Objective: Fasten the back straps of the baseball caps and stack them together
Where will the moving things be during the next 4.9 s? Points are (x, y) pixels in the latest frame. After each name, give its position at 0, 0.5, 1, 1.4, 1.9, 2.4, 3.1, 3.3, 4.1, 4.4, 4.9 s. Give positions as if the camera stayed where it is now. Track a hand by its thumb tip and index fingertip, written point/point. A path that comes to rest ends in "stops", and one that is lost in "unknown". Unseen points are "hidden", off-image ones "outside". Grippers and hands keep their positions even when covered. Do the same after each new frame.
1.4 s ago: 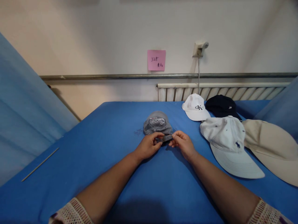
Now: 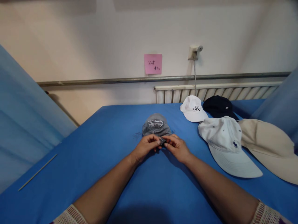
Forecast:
left hand: (162, 142)/(159, 143) (162, 144)/(159, 145) (162, 143)/(159, 145) (162, 143)/(159, 144) (162, 141)/(160, 140) (162, 141)/(160, 144) (160, 147)/(157, 148) (161, 148)/(158, 150) (163, 144)/(160, 145) stops
right hand: (165, 145)/(161, 138) (165, 149)/(161, 145) (166, 150)/(163, 143) (165, 150)/(163, 146) (163, 148)/(163, 145) (163, 145)/(161, 142) (162, 148)/(161, 144) (162, 149)/(160, 145) (163, 148)/(162, 143) (163, 147)/(164, 144) (163, 148)/(164, 142)

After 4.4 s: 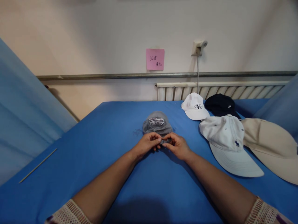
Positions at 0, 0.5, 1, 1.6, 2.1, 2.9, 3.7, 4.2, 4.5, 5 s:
left hand: (163, 140)/(162, 140) (163, 142)/(162, 141) (164, 142)/(161, 142) (165, 146)/(164, 142) (166, 146)/(163, 143) (165, 146)/(164, 143) stops
right hand: (164, 144)/(164, 141) (163, 145)/(165, 139) (164, 144)/(165, 144) (167, 142)/(169, 145) (167, 141)/(170, 144) (165, 141)/(169, 144) (166, 140)/(169, 142) (167, 141)/(170, 143) (168, 141)/(171, 142) (169, 137)/(169, 138)

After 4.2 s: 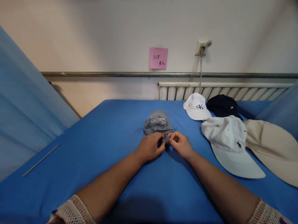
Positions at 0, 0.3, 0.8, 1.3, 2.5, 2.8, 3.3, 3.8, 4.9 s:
gray "Always" baseball cap: (158, 123) (159, 123) (158, 123) (159, 123) (159, 124) (159, 126) (160, 128) (159, 127) (158, 140)
left hand: (164, 144)/(165, 141) (164, 145)/(166, 142) (164, 145)/(165, 142) (163, 144)/(168, 140) (163, 145)/(163, 143) (163, 151)/(161, 151) (155, 135)/(160, 129) (155, 131)/(157, 128) (145, 124)/(143, 119)
right hand: (168, 140)/(172, 142) (169, 140)/(172, 141) (170, 135)/(170, 137) (168, 140)/(167, 140) (168, 143)/(166, 144) (169, 141)/(171, 147) (166, 144)/(164, 145) (164, 149)/(168, 152) (178, 136)/(172, 131)

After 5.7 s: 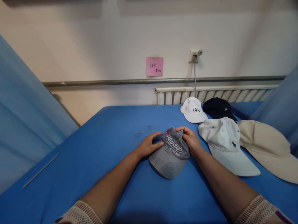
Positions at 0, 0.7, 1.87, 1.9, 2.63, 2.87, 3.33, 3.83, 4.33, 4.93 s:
gray "Always" baseball cap: (170, 152) (166, 156) (162, 155) (162, 155) (161, 158) (159, 157) (160, 157) (161, 157) (162, 153) (158, 149)
left hand: (164, 143)/(164, 134) (161, 142)/(161, 139) (154, 138)/(152, 141) (154, 137)/(153, 140) (157, 143)/(157, 144) (149, 131)/(149, 134) (149, 130)/(149, 130) (162, 135)/(162, 132) (157, 128)/(157, 125) (148, 125)/(146, 123)
right hand: (178, 134)/(177, 131) (177, 133)/(178, 136) (181, 133)/(182, 133) (181, 133)/(182, 132) (174, 137)/(175, 133) (176, 135)/(177, 131) (175, 135)/(173, 133) (173, 135)/(172, 133) (181, 131)/(178, 129) (175, 138)/(173, 138)

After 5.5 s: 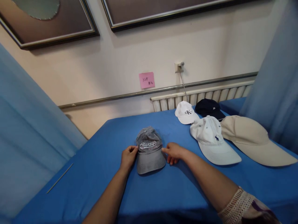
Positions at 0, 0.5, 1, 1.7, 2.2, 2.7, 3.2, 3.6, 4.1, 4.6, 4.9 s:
gray "Always" baseball cap: (150, 150) (150, 141) (175, 127) (175, 130) (173, 129) (169, 129) stops
left hand: (140, 146)/(139, 149) (139, 138)/(139, 140) (164, 124)/(164, 126) (166, 127)/(167, 128) (161, 133)/(162, 136) (161, 142)/(163, 139) (153, 123)/(146, 113) (147, 117)/(134, 106) (148, 119)/(138, 107) (150, 120)/(140, 107) (150, 119)/(140, 107)
right hand: (160, 151)/(164, 155) (165, 145)/(167, 144) (187, 137)/(189, 134) (186, 139)/(189, 139) (181, 139)/(181, 141) (170, 135)/(167, 128) (170, 115)/(178, 100) (181, 111)/(191, 94) (179, 114)/(185, 98) (178, 114)/(183, 99) (177, 114)/(182, 98)

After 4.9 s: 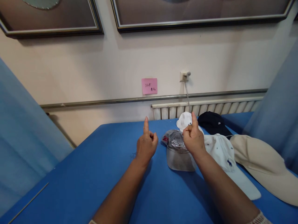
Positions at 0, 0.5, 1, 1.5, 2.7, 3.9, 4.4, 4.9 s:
gray "Always" baseball cap: (178, 149) (177, 149) (177, 150) (165, 148) (173, 146) stops
left hand: (155, 134)/(145, 119) (160, 146)/(159, 136) (156, 154)/(156, 149) (148, 150)/(148, 148) (166, 161)/(167, 155) (168, 163)/(168, 158) stops
right hand: (188, 131)/(194, 113) (174, 136)/(176, 130) (170, 149)/(168, 150) (181, 148)/(176, 142) (168, 159)/(168, 156) (169, 158)/(170, 159) (169, 159)/(171, 160) (168, 160)/(170, 160)

